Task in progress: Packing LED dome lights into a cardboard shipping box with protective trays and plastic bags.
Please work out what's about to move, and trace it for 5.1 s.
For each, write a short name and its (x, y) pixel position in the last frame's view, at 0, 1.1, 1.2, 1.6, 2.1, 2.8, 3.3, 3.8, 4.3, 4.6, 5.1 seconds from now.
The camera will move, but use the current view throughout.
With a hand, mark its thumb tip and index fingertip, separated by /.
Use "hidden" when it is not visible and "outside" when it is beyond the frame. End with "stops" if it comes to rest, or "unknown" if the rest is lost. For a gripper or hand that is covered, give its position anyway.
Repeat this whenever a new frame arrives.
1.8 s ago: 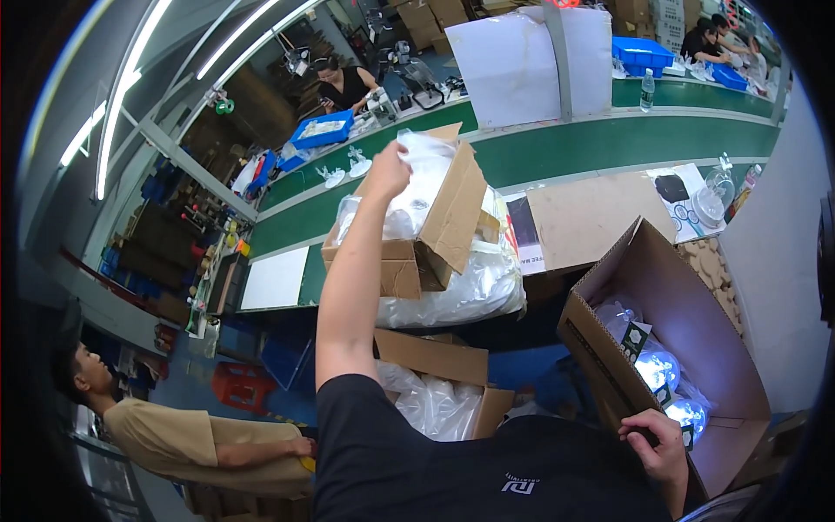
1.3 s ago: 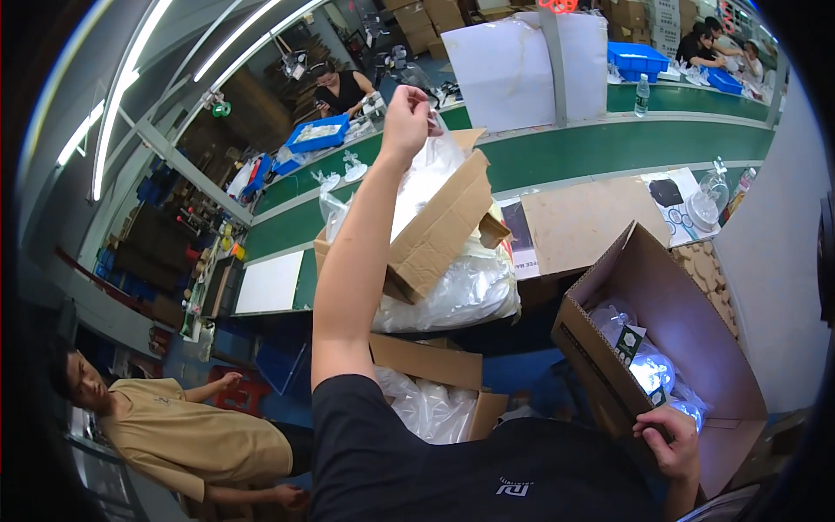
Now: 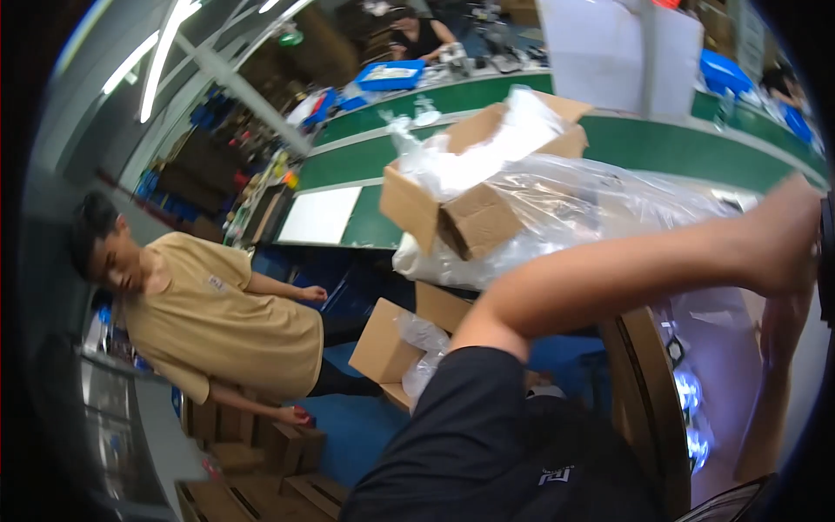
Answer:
clear plastic bag: (620, 209) (716, 411) (718, 414) (711, 444) (734, 467) (751, 426) (784, 406) (730, 378) (677, 393) (708, 405) (672, 395)
left hand: (807, 267)/(822, 233) (696, 295)/(700, 279) (695, 302)/(703, 289) (697, 385)/(716, 381) (737, 346)/(749, 343) (755, 228)/(756, 224) (738, 161)/(741, 159) (708, 263)/(717, 251) (710, 273)/(749, 265) (670, 334)/(691, 322) (632, 332)/(681, 310)

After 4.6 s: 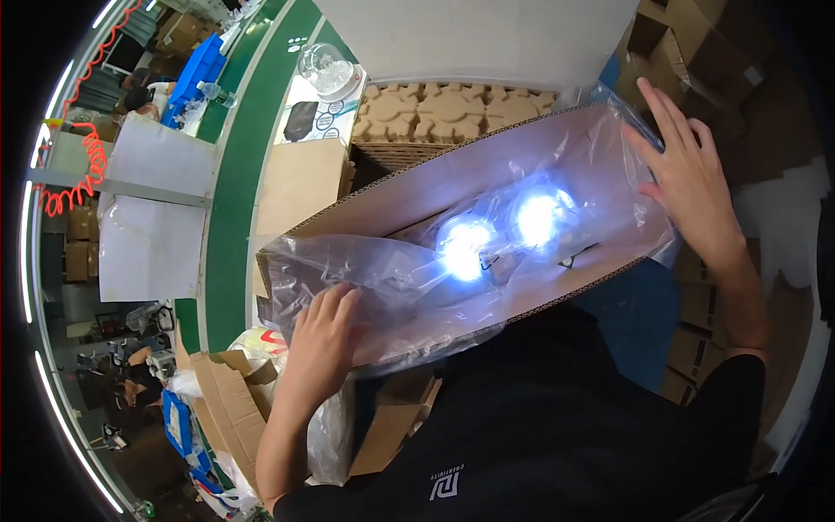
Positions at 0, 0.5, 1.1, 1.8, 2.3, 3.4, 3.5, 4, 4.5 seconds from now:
left hand: (365, 328)/(354, 294) (388, 312)/(371, 241) (346, 287)/(348, 241) (381, 309)/(363, 240) (375, 300)/(371, 253) (401, 303)/(406, 266) (403, 302)/(404, 263) (393, 312)/(379, 242) (383, 335)/(388, 316)
right hand: (657, 183)/(631, 122) (574, 229)/(541, 179) (588, 219)/(557, 169) (577, 239)/(521, 185) (571, 233)/(535, 183) (522, 261)/(499, 220) (497, 272)/(480, 232) (505, 270)/(474, 235) (581, 277)/(579, 258)

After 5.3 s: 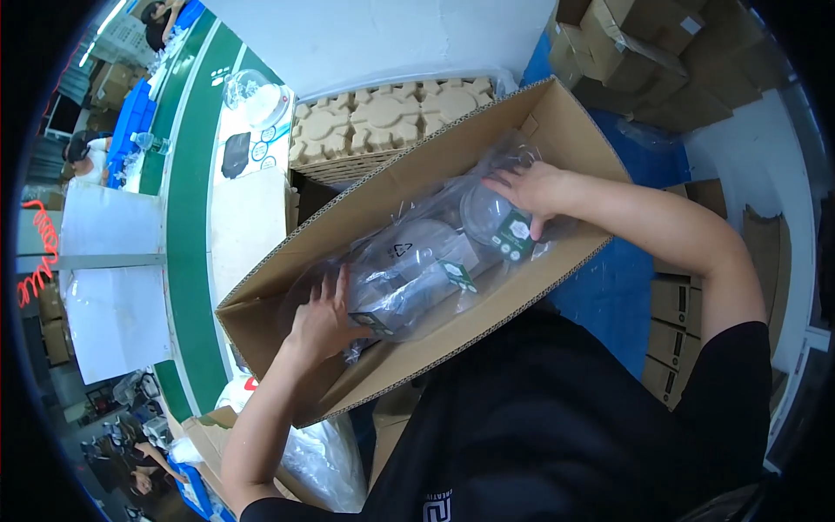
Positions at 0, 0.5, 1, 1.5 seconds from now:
clear plastic bag: (420, 258) (420, 256) (474, 228) hidden
left hand: (361, 324)/(341, 267) (341, 337)/(328, 266) (406, 254)/(411, 205) (646, 187)/(661, 151)
right hand: (536, 232)/(483, 175) (536, 208)/(503, 170) (653, 236)/(653, 223) (750, 300)/(761, 299)

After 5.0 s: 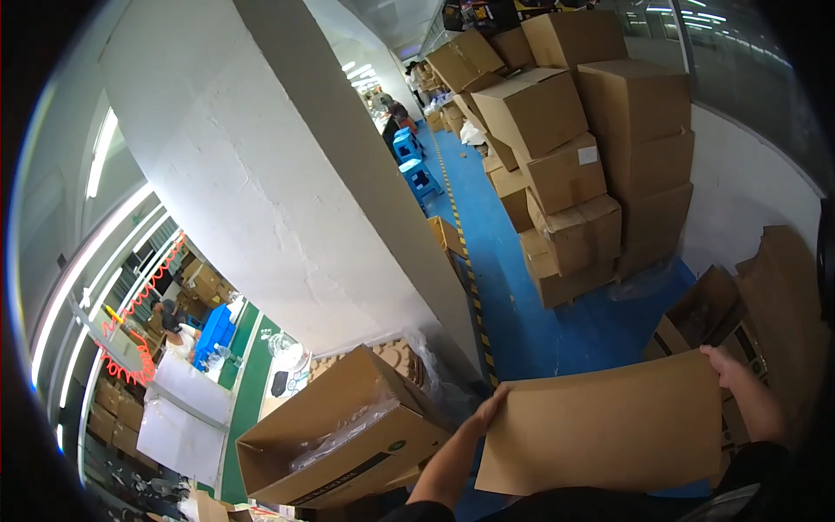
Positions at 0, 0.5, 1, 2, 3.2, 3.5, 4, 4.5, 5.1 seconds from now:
foldable cardboard sheet: (607, 431) (613, 432) (605, 422) (585, 433) (576, 431) (577, 439) (569, 470) (572, 462) (544, 408)
left hand: (508, 385)/(515, 398) (508, 417)/(519, 429) (452, 417)/(497, 420) (469, 443)/(496, 444) (467, 379)/(476, 373) (471, 389)/(482, 387) (480, 437)/(488, 445) (492, 481)/(490, 491) (445, 468)/(467, 445)
right hand: (703, 346)/(693, 357) (710, 348)/(694, 360) (740, 328)/(722, 334) (719, 342)/(704, 352) (705, 335)/(693, 345) (686, 345)/(676, 356) (615, 433)/(611, 408) (594, 449)/(591, 443) (558, 375)/(558, 361)

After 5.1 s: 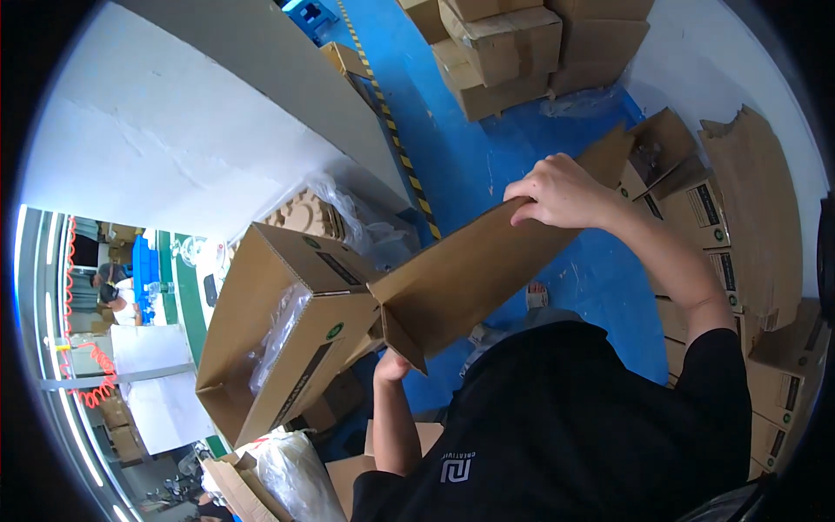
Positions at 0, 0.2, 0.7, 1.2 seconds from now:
foldable cardboard sheet: (502, 261) (499, 260) (523, 312) (543, 301)
left hand: (396, 355)/(414, 308) (408, 354)/(420, 301) (407, 309)/(388, 273) (408, 322)/(396, 301)
right hand: (518, 220)/(515, 200) (492, 183)/(480, 164) (485, 270)/(478, 257) (683, 213)/(684, 205)

